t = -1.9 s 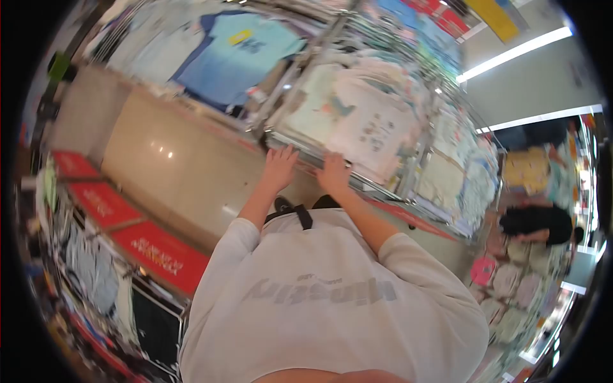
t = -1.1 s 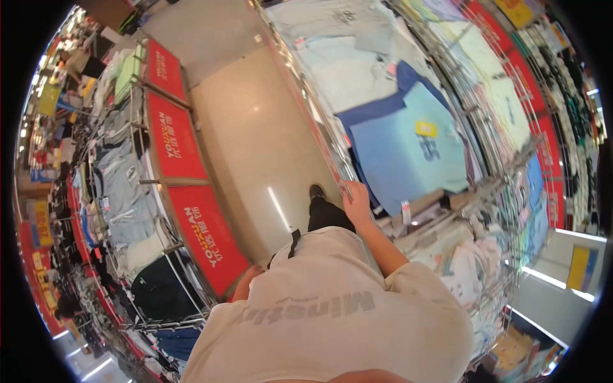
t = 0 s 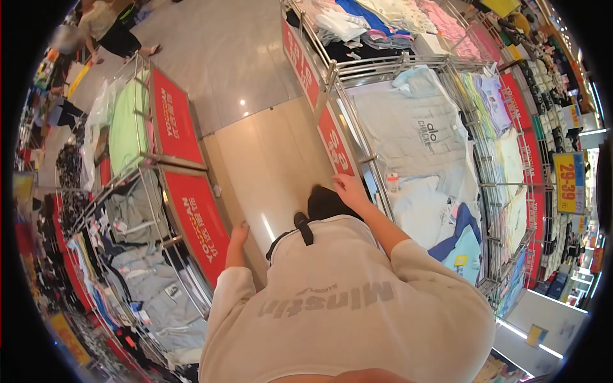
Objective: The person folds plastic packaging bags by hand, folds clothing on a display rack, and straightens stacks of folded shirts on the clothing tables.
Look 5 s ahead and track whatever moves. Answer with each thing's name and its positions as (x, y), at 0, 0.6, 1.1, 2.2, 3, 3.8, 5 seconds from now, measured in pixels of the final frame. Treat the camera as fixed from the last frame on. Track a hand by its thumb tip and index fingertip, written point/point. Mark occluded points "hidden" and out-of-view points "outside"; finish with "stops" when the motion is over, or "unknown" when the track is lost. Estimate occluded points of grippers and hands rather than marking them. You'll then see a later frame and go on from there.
left hand: (247, 225)/(245, 221) (211, 160)/(211, 163) (216, 72)/(217, 74) (295, 0)/(296, 3) outside outside outside
right hand: (336, 185)/(334, 178) (299, 58)/(299, 56) (297, 15)/(303, 10) (302, 12)/(305, 13) outside outside outside

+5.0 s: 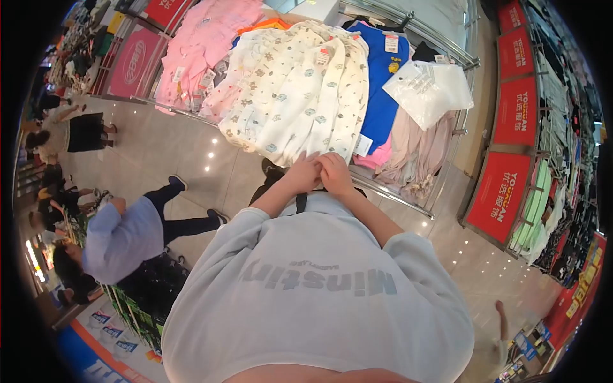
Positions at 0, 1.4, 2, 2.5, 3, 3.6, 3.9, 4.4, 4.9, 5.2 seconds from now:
white children's pants with blue print: (314, 101) (302, 99) (302, 101) (286, 182) (294, 211) (303, 95) (302, 105) (306, 110) (305, 105) (302, 103)
left hand: (317, 177)/(324, 166) (258, 103)/(263, 96) (282, 92)/(294, 74) (248, 168)/(269, 175) (257, 185)/(267, 189) (285, 34)/(286, 37) (281, 44)/(282, 48) (294, 60)/(292, 57) (270, 84)/(270, 85) (264, 106)/(265, 104)
right hand: (324, 168)/(318, 159) (320, 82)/(327, 74) (286, 106)/(288, 101) (291, 188)/(295, 176) (336, 241)/(337, 227) (356, 53)/(363, 54) (351, 65)/(357, 68) (348, 67)/(357, 62) (358, 89)/(362, 89) (348, 95)/(360, 89)

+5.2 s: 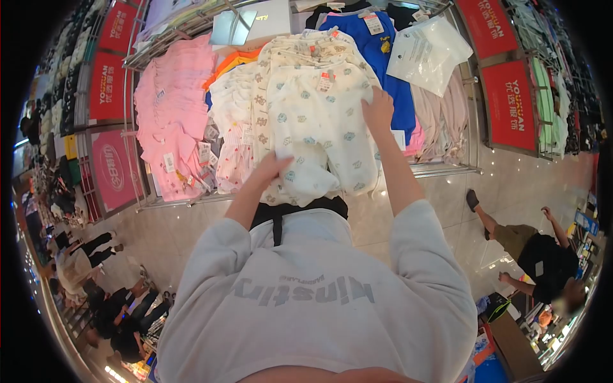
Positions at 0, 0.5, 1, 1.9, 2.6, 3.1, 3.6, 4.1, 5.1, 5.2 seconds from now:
left hand: (291, 156)/(288, 151) (287, 178)/(276, 167) (219, 188)/(208, 177) (163, 214)/(156, 201) (137, 215)/(135, 207) (130, 220)/(130, 211) (124, 214)/(126, 205) (113, 168)/(117, 161) (115, 100)/(119, 96) (114, 91)/(118, 87)
right hand: (365, 101)/(374, 89) (361, 153)/(368, 141) (270, 200)/(264, 189) (177, 220)/(168, 208) (145, 213)/(143, 203) (136, 207)/(138, 197) (136, 201)/(141, 192) (119, 147)/(119, 134) (122, 115)/(126, 113) (118, 109)/(123, 107)

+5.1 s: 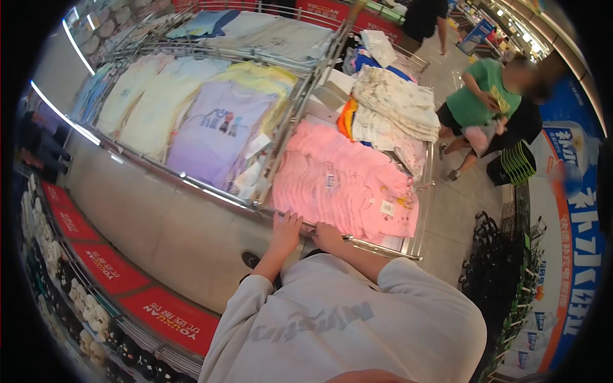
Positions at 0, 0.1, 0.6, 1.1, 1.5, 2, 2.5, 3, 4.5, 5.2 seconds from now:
left hand: (297, 231)/(302, 218) (281, 230)/(285, 216) (227, 205)/(228, 190) (189, 185)/(193, 172) (181, 180)/(185, 167) (154, 174)/(160, 160) (140, 166)/(144, 151) stops
right hand: (316, 237)/(319, 229) (308, 235)/(312, 227) (254, 218)/(251, 205) (204, 190)/(200, 179) (201, 195)/(202, 182) (176, 184)/(181, 168) (164, 180)/(170, 161) stops

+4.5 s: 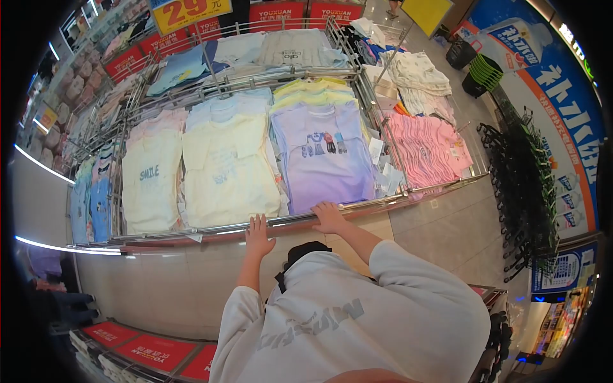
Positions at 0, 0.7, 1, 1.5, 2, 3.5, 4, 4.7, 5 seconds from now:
left hand: (274, 240)/(262, 214) (274, 240)/(262, 214) (273, 239)/(262, 214) (273, 239)/(261, 215) (272, 239)/(261, 215) (272, 241)/(262, 215) (269, 238)/(262, 217) (205, 242)/(200, 223) (197, 238)/(196, 225)
right hand: (314, 227)/(313, 208) (314, 227)/(312, 208) (313, 227)/(311, 208) (314, 227)/(311, 208) (314, 226)/(310, 208) (314, 226)/(311, 209) (313, 224)/(310, 209) (246, 197)/(248, 196) (175, 230)/(172, 226)

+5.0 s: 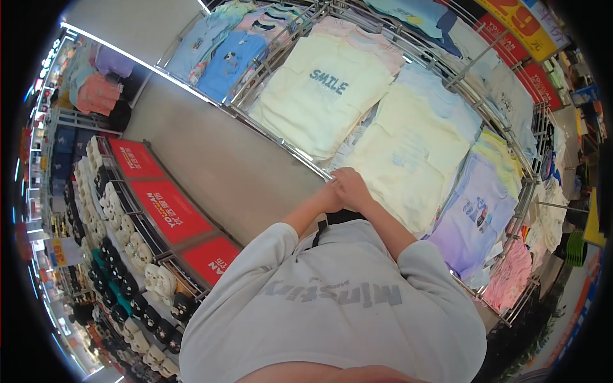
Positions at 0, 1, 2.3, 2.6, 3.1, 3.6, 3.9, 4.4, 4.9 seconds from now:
left hand: (345, 201)/(352, 188) (327, 195)/(335, 180) (330, 197)/(337, 180) (330, 198)/(336, 180) (328, 198)/(336, 181) (330, 192)/(337, 179) (335, 184)/(336, 171) (339, 179)/(336, 171) (365, 187)/(366, 178)
right hand: (336, 183)/(335, 174) (329, 176)/(331, 168) (332, 177)/(332, 169) (332, 177)/(332, 169) (332, 176)/(332, 168) (335, 171)/(334, 169) (351, 177)/(353, 172) (358, 186)/(362, 181) (360, 184)/(359, 180)

